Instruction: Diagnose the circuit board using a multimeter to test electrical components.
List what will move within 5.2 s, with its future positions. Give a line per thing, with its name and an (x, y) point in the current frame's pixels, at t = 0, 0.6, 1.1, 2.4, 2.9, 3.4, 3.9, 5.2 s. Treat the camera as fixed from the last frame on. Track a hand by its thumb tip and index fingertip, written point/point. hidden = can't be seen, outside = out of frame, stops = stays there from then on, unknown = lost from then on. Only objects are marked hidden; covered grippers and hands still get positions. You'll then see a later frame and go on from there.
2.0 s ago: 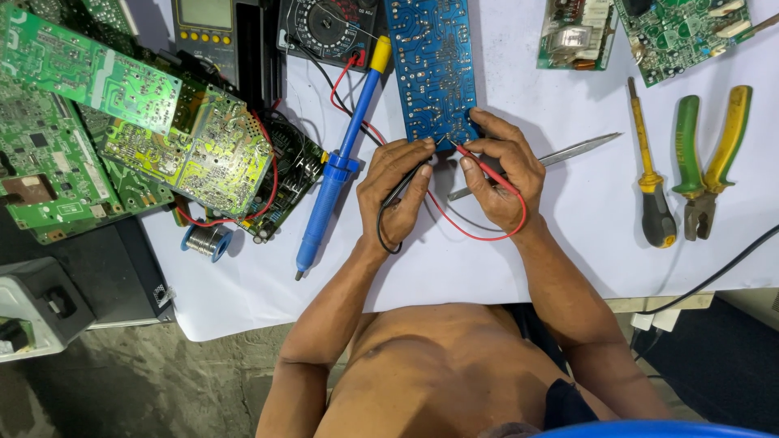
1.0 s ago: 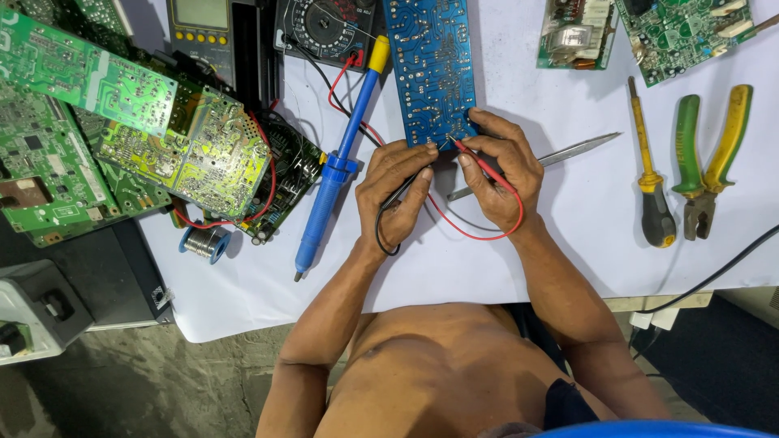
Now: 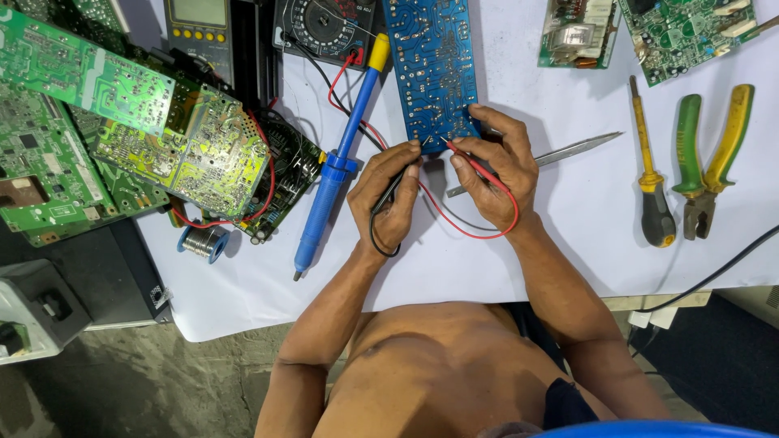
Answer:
red multimeter probe: (478, 167) (471, 170) (472, 168) (472, 167) (473, 168) (474, 163) (486, 129) (495, 134)
black multimeter probe: (393, 185) (394, 186) (392, 187) (392, 187) (395, 186) (400, 184) (395, 180) (405, 173)
left hand: (415, 166)/(417, 150) (415, 167)/(420, 153) (414, 169)/(419, 158) (415, 168)/(420, 152) (417, 166)/(422, 151) (423, 165)/(428, 147) (415, 160)/(418, 143) (427, 152)/(432, 134)
right hand: (457, 154)/(456, 142) (449, 156)/(446, 145) (450, 155)/(447, 144) (452, 156)/(448, 142) (452, 158)/(449, 144) (454, 152)/(453, 138) (456, 119)/(457, 112) (468, 125)/(466, 120)

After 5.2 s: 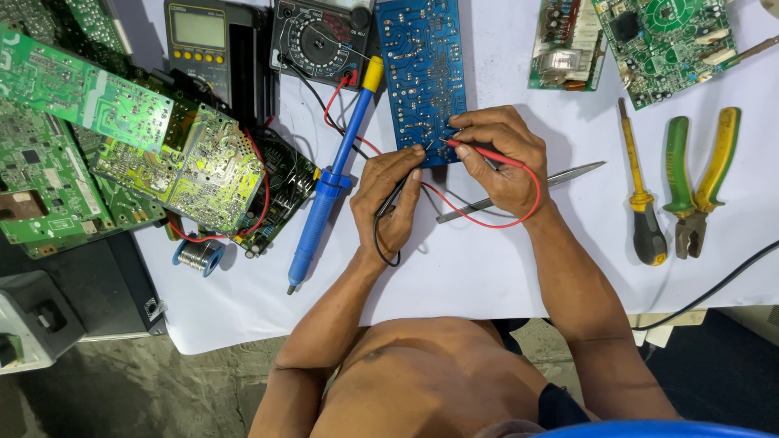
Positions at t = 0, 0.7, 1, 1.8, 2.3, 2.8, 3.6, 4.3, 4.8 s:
red multimeter probe: (484, 153) (485, 143) (482, 144) (499, 124) (499, 125) (497, 127) (498, 121) stops
black multimeter probe: (397, 190) (404, 183) (403, 184) (402, 176) (397, 167) (397, 167) (401, 163) stops
left hand: (418, 170)/(423, 153) (426, 164)/(431, 144) (427, 164)/(434, 146) (427, 152)/(430, 132) (425, 143)/(431, 130) (423, 145)/(430, 129) (424, 141)/(432, 123) stops
right hand: (458, 144)/(457, 139) (461, 132)/(459, 123) (459, 133)/(457, 124) (474, 115)/(475, 107) (473, 117)/(471, 115) (470, 117)/(467, 114) (471, 113)/(467, 108) (470, 110)/(469, 104) (468, 111)/(468, 101)

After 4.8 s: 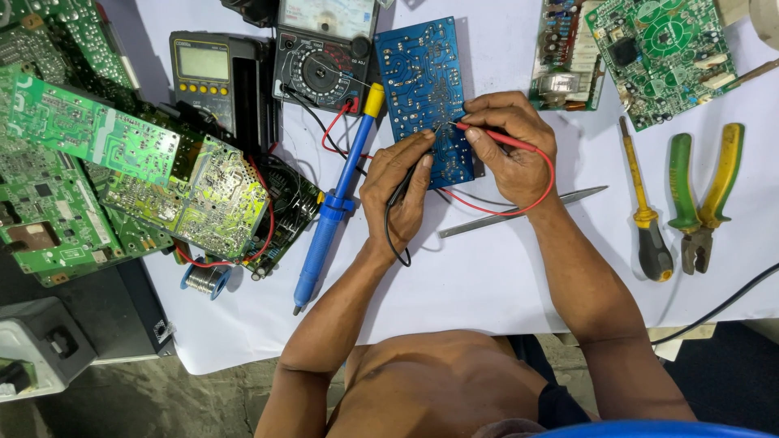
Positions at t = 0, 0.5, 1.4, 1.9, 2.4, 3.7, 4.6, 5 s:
blue circuit board: (425, 103) (425, 104) (428, 120) (427, 121) (428, 122) (431, 133) stops
right hand: (470, 128)/(469, 118) (471, 125)/(470, 116) (469, 133)/(464, 125) (470, 132)/(467, 124) (469, 132)/(466, 122) (461, 135)/(456, 121) stops

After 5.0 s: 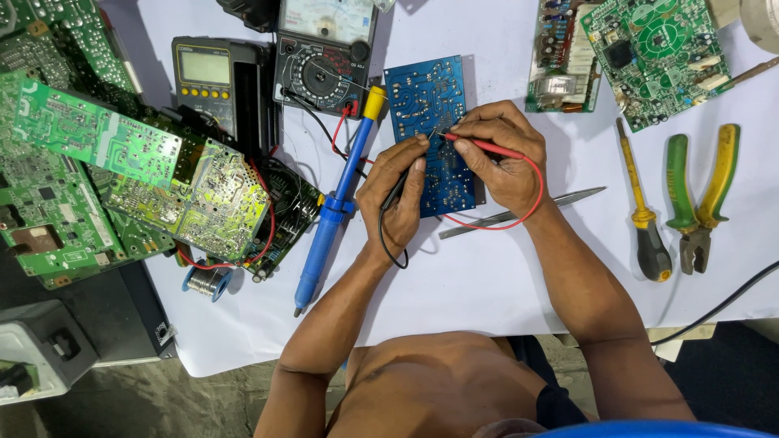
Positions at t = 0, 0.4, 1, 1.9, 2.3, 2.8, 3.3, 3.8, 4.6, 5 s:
blue circuit board: (430, 136) (430, 137) (431, 138) (430, 138) (431, 137) (429, 138) (431, 140) (427, 151) stops

